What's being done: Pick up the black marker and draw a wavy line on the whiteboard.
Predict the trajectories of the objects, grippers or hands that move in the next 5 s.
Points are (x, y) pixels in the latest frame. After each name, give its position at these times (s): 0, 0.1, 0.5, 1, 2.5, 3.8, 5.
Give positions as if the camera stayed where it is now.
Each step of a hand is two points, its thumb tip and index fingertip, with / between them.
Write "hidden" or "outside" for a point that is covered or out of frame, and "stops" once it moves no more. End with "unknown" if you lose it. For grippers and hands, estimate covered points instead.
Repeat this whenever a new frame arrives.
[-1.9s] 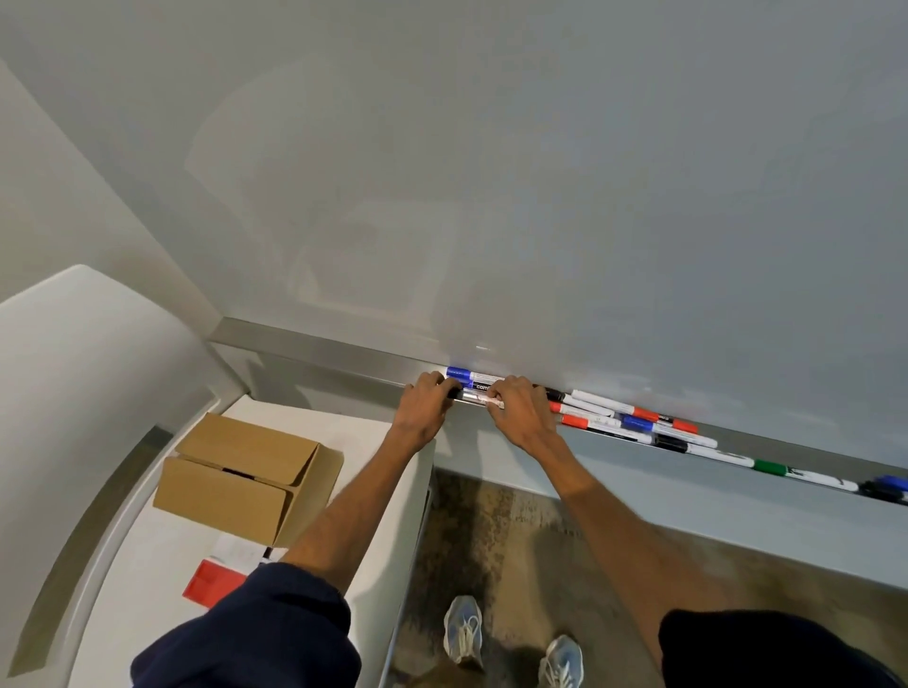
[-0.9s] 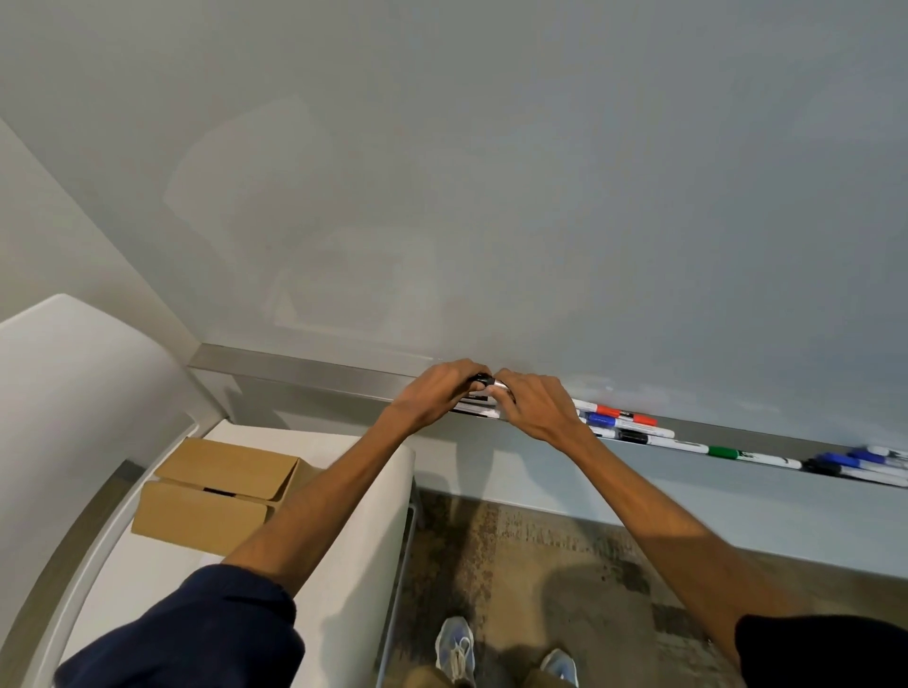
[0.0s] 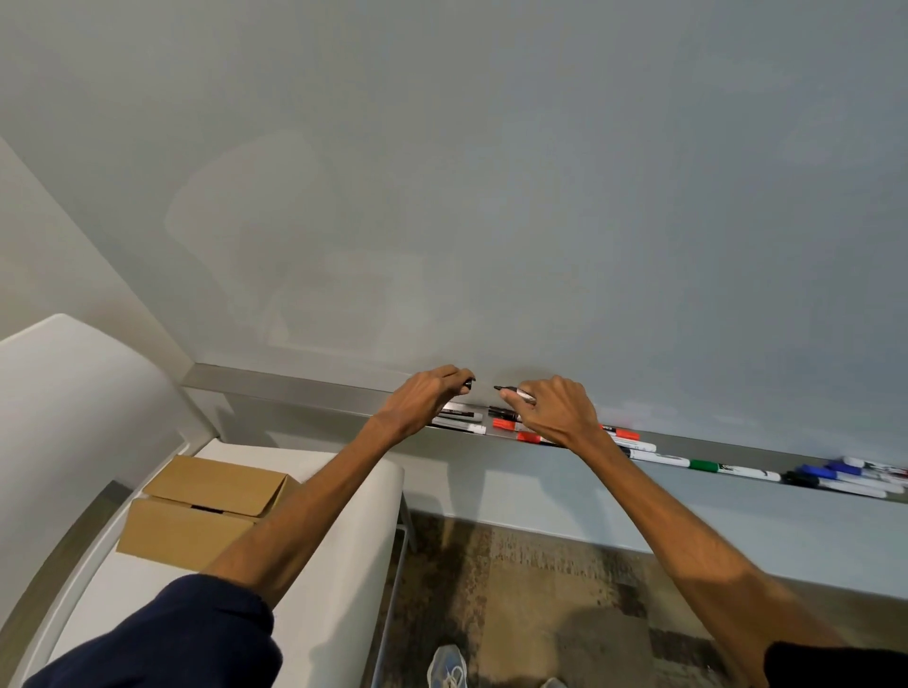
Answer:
black marker: (525, 396) (528, 381) (584, 294) outside outside outside outside
black marker cap: (467, 382) (468, 368) (488, 251) outside outside outside (749, 16)
left hand: (465, 386)/(470, 378) (470, 374)/(474, 361) (500, 258)/(491, 233) outside outside outside (729, 41)/outside
right hand: (509, 387)/(533, 407) (508, 372)/(534, 397) (572, 280)/(576, 283) outside outside outside outside

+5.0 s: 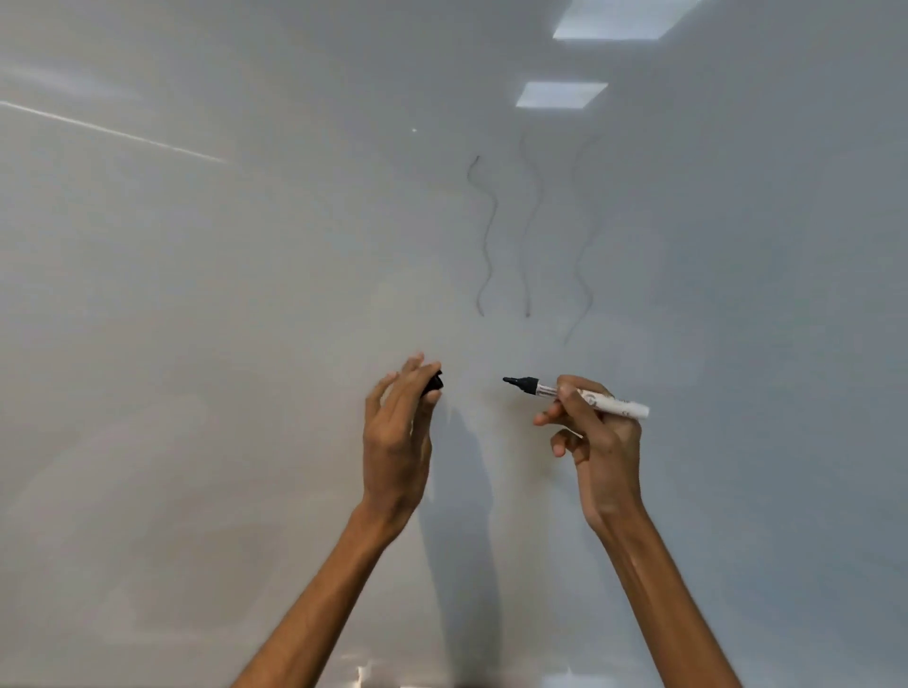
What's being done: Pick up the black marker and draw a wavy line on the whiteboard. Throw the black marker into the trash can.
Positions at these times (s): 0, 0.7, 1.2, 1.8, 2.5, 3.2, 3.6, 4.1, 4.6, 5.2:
black marker: (577, 397) (504, 503) (509, 537) (490, 590) outside outside outside outside outside outside
black marker cap: (433, 382) (446, 528) (450, 562) (434, 611) outside outside outside outside outside outside
left hand: (429, 392)/(432, 368) (453, 542)/(450, 500) (454, 564)/(461, 554) (438, 618)/(443, 596) outside outside outside outside outside outside
right hand: (561, 390)/(553, 387) (492, 496)/(481, 513) (483, 534)/(475, 554) (472, 583)/(465, 603) outside outside outside outside outside outside

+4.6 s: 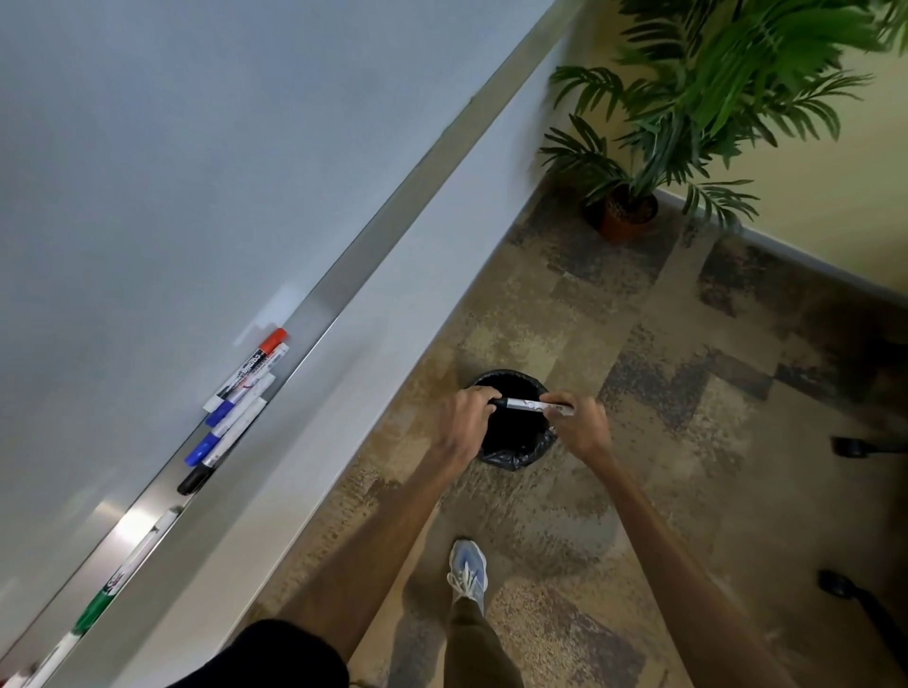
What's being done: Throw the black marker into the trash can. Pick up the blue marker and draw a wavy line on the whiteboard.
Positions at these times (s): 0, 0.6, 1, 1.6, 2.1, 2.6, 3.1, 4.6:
black marker: (531, 406) (530, 397) (499, 429) (499, 429) hidden hidden hidden hidden
left hand: (496, 406)/(499, 390) (495, 393)/(499, 380) (488, 409)/(489, 375) (363, 419)/(364, 398) outside outside outside outside
right hand: (548, 407)/(543, 399) (548, 397)/(543, 389) (552, 406)/(553, 391) (418, 407)/(419, 395) (38, 561)/(48, 542) outside outside outside

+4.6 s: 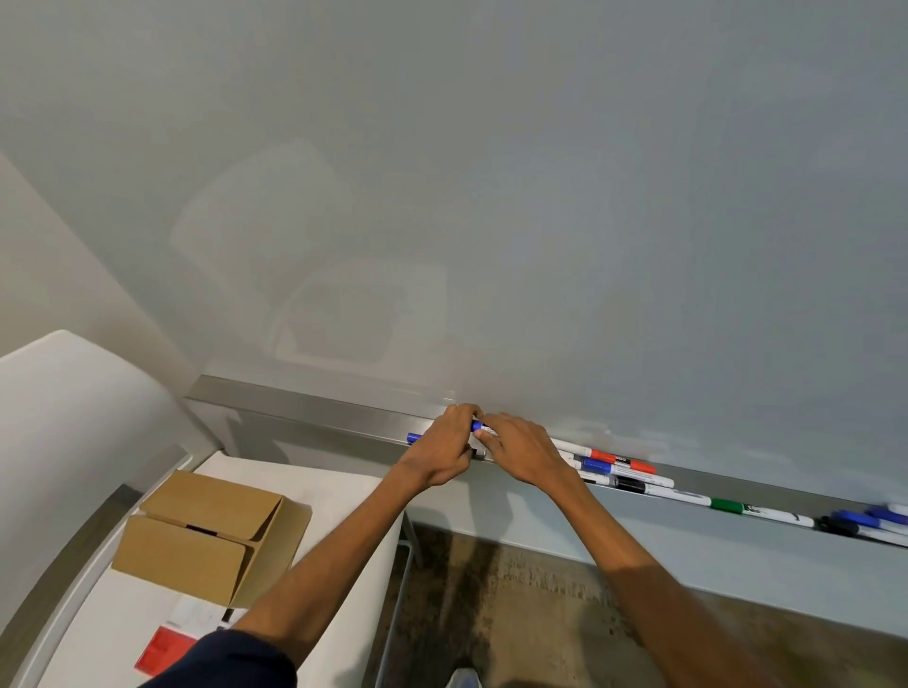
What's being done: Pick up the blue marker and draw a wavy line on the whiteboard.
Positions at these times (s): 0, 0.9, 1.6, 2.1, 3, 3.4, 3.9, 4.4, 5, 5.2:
blue marker: (491, 430) (522, 442) (612, 319) outside outside outside outside outside outside outside
blue marker cap: (475, 424) (495, 433) (508, 296) outside outside outside outside outside outside outside
left hand: (470, 441)/(477, 423) (484, 440)/(484, 437) (525, 294)/(517, 268) outside outside outside outside outside outside outside
right hand: (481, 426)/(479, 420) (509, 438)/(537, 457) (598, 311)/(605, 292) outside outside outside outside outside outside outside

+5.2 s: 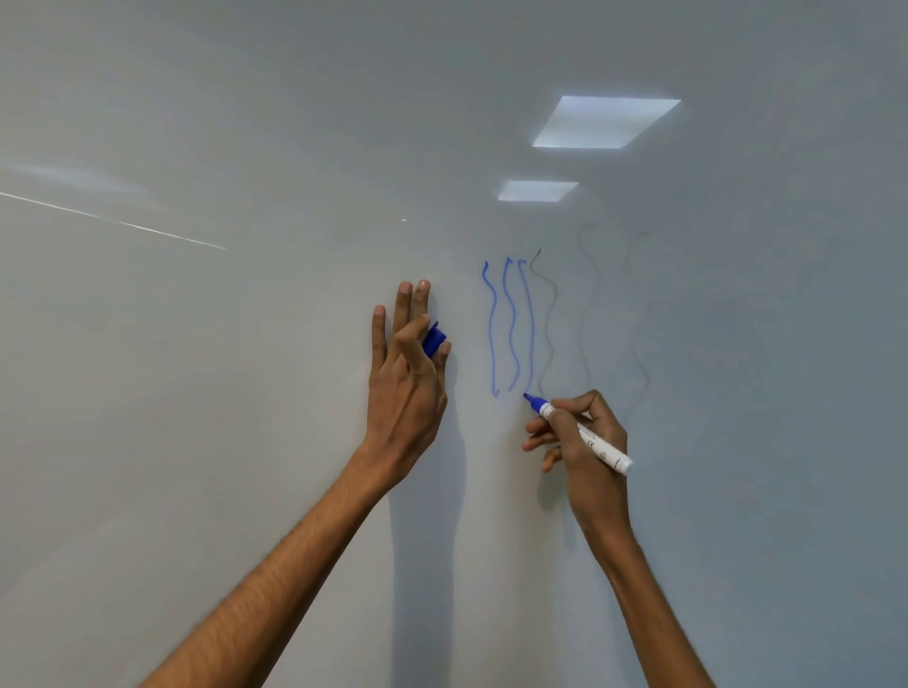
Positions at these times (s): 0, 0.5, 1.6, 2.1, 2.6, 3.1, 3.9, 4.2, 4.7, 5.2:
blue marker: (579, 433) (564, 490) outside outside outside outside outside stops
blue marker cap: (433, 340) (445, 466) outside outside outside outside outside stops
left hand: (439, 341)/(430, 315) (449, 473)/(446, 452) outside outside outside outside outside outside outside outside
right hand: (552, 409)/(553, 418) (534, 477)/(536, 475) outside outside outside outside outside outside outside outside

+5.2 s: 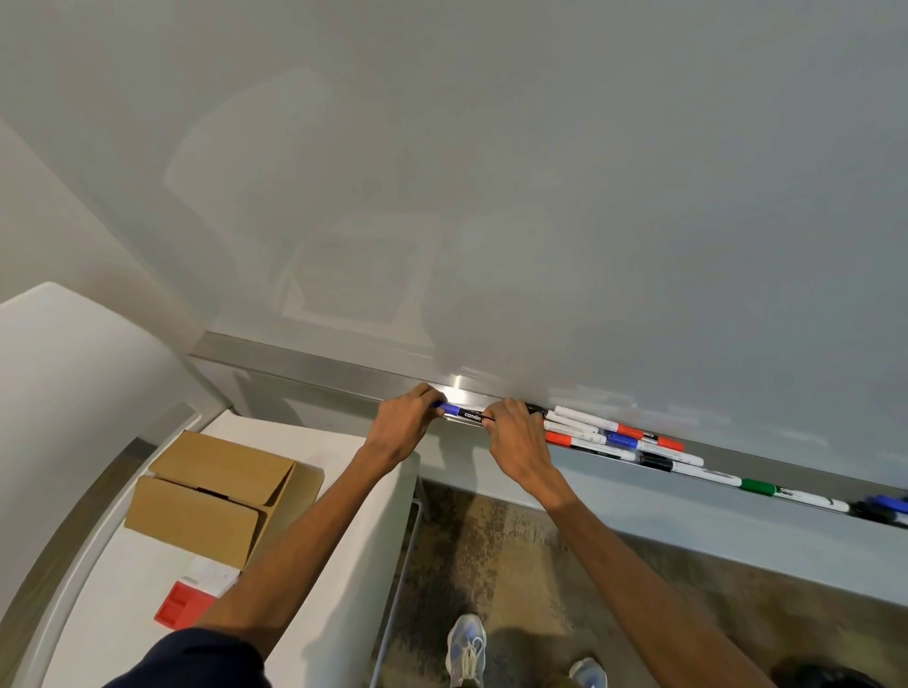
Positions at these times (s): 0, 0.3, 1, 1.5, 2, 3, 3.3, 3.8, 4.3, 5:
blue marker: (465, 414) (486, 415) (558, 417) (630, 398) (742, 222) hidden hidden outside hidden hidden
blue marker cap: (450, 409) (470, 412) (533, 404) (528, 362) (593, 120) hidden hidden outside outside outside
left hand: (442, 409)/(441, 399) (465, 406)/(462, 405) (524, 405)/(536, 401) (530, 365)/(532, 357) (602, 119)/(583, 58) unknown
right hand: (491, 421)/(488, 414) (485, 417)/(491, 408) (545, 414)/(556, 412) (616, 385)/(611, 404) (751, 205)/(771, 170) unknown

